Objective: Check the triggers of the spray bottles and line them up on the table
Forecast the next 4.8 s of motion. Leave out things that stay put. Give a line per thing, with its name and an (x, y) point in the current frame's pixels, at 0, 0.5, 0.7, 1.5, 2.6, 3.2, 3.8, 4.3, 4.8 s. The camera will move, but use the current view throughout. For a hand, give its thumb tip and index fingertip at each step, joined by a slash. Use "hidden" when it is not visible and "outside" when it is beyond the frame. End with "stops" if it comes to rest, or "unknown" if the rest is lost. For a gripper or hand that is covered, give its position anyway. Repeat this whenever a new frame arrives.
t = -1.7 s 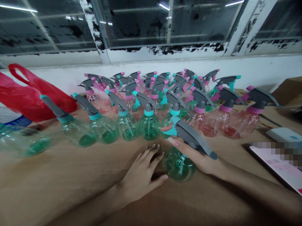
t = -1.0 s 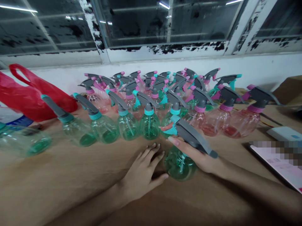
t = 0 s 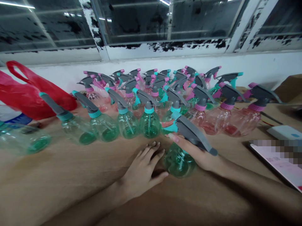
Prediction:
green spray bottle with grey and teal trigger: (181, 151) (181, 150) (180, 150) (181, 151) (183, 152) (184, 152) (184, 152) (187, 155) (185, 153)
right hand: (171, 138)/(167, 130) (171, 138)/(166, 129) (172, 139)/(167, 128) (170, 140)/(164, 125) (171, 140)/(164, 130) (171, 139)/(164, 130) (171, 140)/(165, 132) (172, 140)/(172, 143) (171, 142)/(165, 131)

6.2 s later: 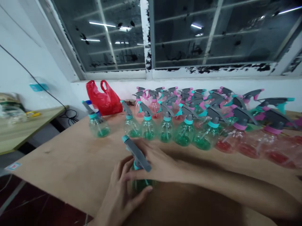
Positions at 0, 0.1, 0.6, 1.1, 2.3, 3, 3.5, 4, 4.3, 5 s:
green spray bottle with grey and teal trigger: (140, 168) (132, 165) (106, 132) (110, 125) (113, 121) stops
green spray bottle with grey and teal trigger: (131, 122) (131, 122) (131, 122) hidden (200, 156) (213, 161) (216, 159) (218, 158) stops
left hand: (146, 183)/(141, 161) (138, 177)/(133, 159) (110, 141)/(102, 132) (113, 132)/(107, 120) (211, 178)/(199, 152) (217, 190)/(205, 149) (203, 186)/(199, 152) (204, 186)/(198, 154) (203, 184)/(197, 154) (202, 181)/(196, 154)
right hand: (126, 178)/(124, 146) (125, 179)/(123, 142) (119, 109)/(128, 104) unknown

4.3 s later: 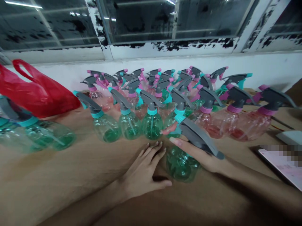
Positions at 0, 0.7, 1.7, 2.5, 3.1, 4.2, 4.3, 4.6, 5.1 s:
right hand: (173, 142)/(170, 137) (173, 146)/(168, 129) (173, 146)/(168, 128) (173, 143)/(174, 143) (173, 145)/(168, 133) stops

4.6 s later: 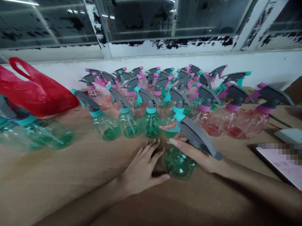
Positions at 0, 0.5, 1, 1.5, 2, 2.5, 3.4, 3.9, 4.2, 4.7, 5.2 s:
green spray bottle with grey and teal trigger: (182, 153) (182, 153) (185, 155) (184, 155) (183, 155) (184, 154) (185, 150) stops
right hand: (171, 143)/(166, 131) (171, 143)/(166, 131) (174, 140)/(175, 142) (173, 145)/(167, 132) (172, 146)/(167, 133) (174, 145)/(166, 130) (179, 141)/(171, 132) (179, 139)/(171, 131) (178, 139)/(171, 124) stops

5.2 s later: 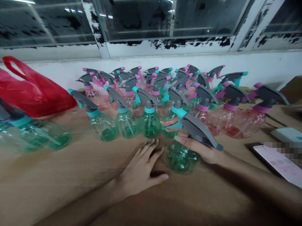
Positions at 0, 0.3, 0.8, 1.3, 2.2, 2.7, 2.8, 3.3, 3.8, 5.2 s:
green spray bottle with grey and teal trigger: (184, 148) (184, 147) (185, 149) (186, 150) (136, 180) (63, 170) (60, 166) (67, 135) (67, 128) (69, 124)
green spray bottle with grey and teal trigger: (100, 120) (100, 120) (100, 120) (100, 120) (100, 120) (100, 120) (100, 120) (100, 120) (97, 126) (183, 155)
left hand: (167, 178)/(163, 150) (167, 178)/(163, 150) (168, 178)/(163, 149) (167, 178)/(163, 147) (155, 197)/(137, 158) (75, 183)/(61, 161) (73, 179)/(58, 158) (77, 145)/(60, 134) (78, 137)/(59, 122) (194, 184)/(174, 149)

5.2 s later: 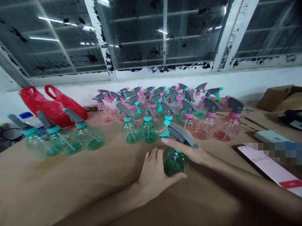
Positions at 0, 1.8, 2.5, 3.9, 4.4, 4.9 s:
left hand: (185, 177)/(168, 149) (169, 178)/(164, 148) stops

